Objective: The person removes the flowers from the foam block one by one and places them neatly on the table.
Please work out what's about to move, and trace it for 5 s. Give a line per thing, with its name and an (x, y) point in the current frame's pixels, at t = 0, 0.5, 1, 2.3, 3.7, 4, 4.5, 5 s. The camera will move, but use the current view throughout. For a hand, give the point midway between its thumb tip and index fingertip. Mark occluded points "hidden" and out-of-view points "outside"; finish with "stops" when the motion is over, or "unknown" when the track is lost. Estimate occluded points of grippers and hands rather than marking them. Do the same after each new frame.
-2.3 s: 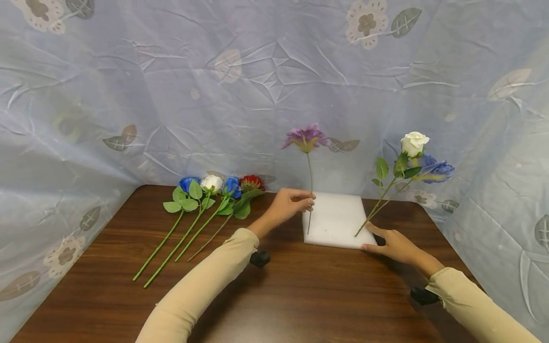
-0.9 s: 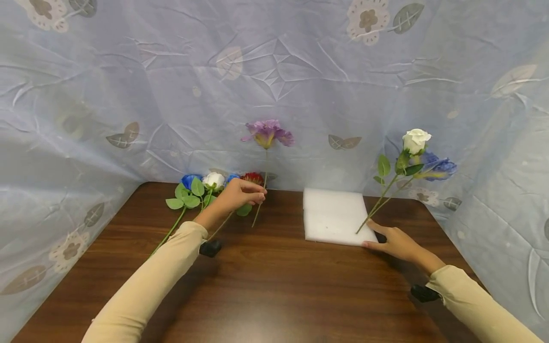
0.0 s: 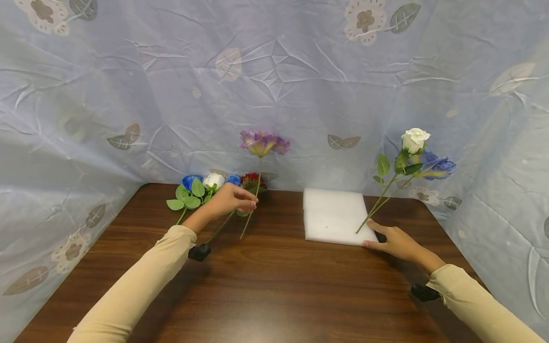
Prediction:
purple artificial flower: (262, 151) (267, 162) (269, 170) (268, 183) (270, 192) (265, 191) (267, 192) (270, 194)
left hand: (256, 203) (255, 212) (255, 218) (250, 227) (239, 225) stops

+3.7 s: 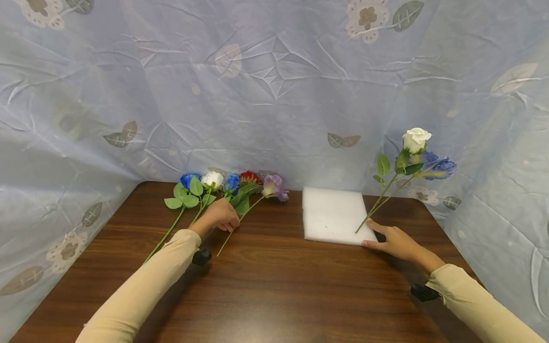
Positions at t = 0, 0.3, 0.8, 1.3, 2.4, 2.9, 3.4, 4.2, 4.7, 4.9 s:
left hand: (238, 224) (233, 223) (234, 223) (236, 222) (238, 215) (266, 206) (309, 210) (352, 217) (360, 221) (361, 222)

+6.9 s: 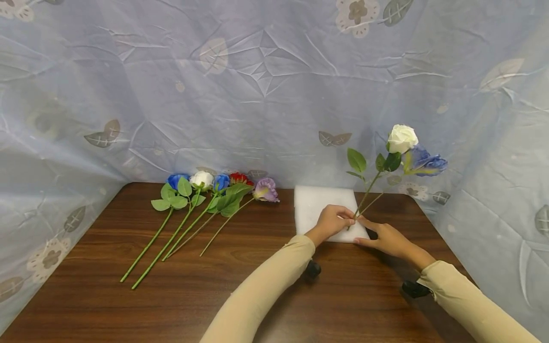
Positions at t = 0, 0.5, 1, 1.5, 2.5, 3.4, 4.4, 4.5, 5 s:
white rose with short leafy stem: (386, 163) (372, 154) (352, 145) (337, 138) (300, 129) (308, 142) (284, 173) (281, 177) (272, 184)
left hand: (352, 219) (351, 214) (338, 208) (320, 204) (288, 196) (271, 201) (239, 220) (235, 222) (225, 226)

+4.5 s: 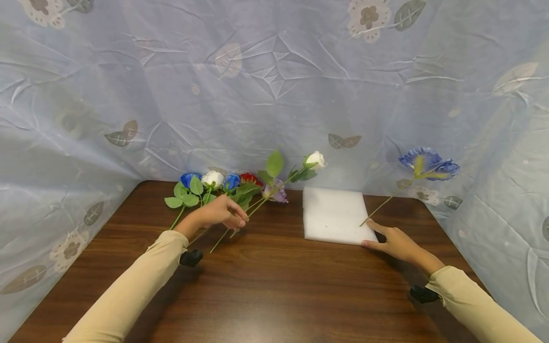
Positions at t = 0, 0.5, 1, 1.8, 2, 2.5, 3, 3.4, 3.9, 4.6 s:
white rose with short leafy stem: (291, 177) (281, 184) (278, 194) (277, 209) (277, 213) (272, 208) (266, 200) (266, 199) (267, 202) (268, 204)
left hand: (245, 221) (235, 224) (230, 229) (229, 236) (230, 238) (231, 234) (230, 228) (232, 229) (237, 228) (241, 230)

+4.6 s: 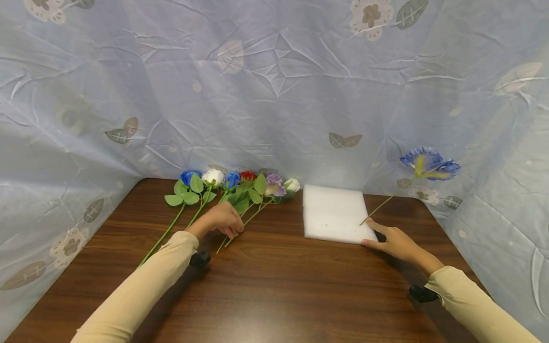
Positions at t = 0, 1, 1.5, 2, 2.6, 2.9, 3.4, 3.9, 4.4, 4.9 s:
white rose with short leafy stem: (269, 201) (270, 202) (270, 201) (270, 202) (280, 197) stops
left hand: (241, 228) (244, 228) (244, 229) (245, 228) (248, 220) (256, 215) (290, 213) (331, 207) (357, 206) (364, 206)

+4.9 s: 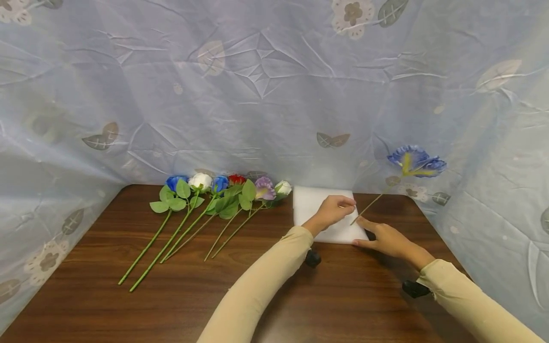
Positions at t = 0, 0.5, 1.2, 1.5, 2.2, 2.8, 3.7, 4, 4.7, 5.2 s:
blue artificial flower with wide petals: (408, 169) (408, 169) (403, 167) (399, 164) (397, 161) (396, 152) (369, 149) (362, 152) (335, 150) (306, 145)
left hand: (354, 206) (361, 208) (362, 213) (361, 214) (361, 213) (361, 207) (337, 205) (327, 207) (299, 205) (282, 206)

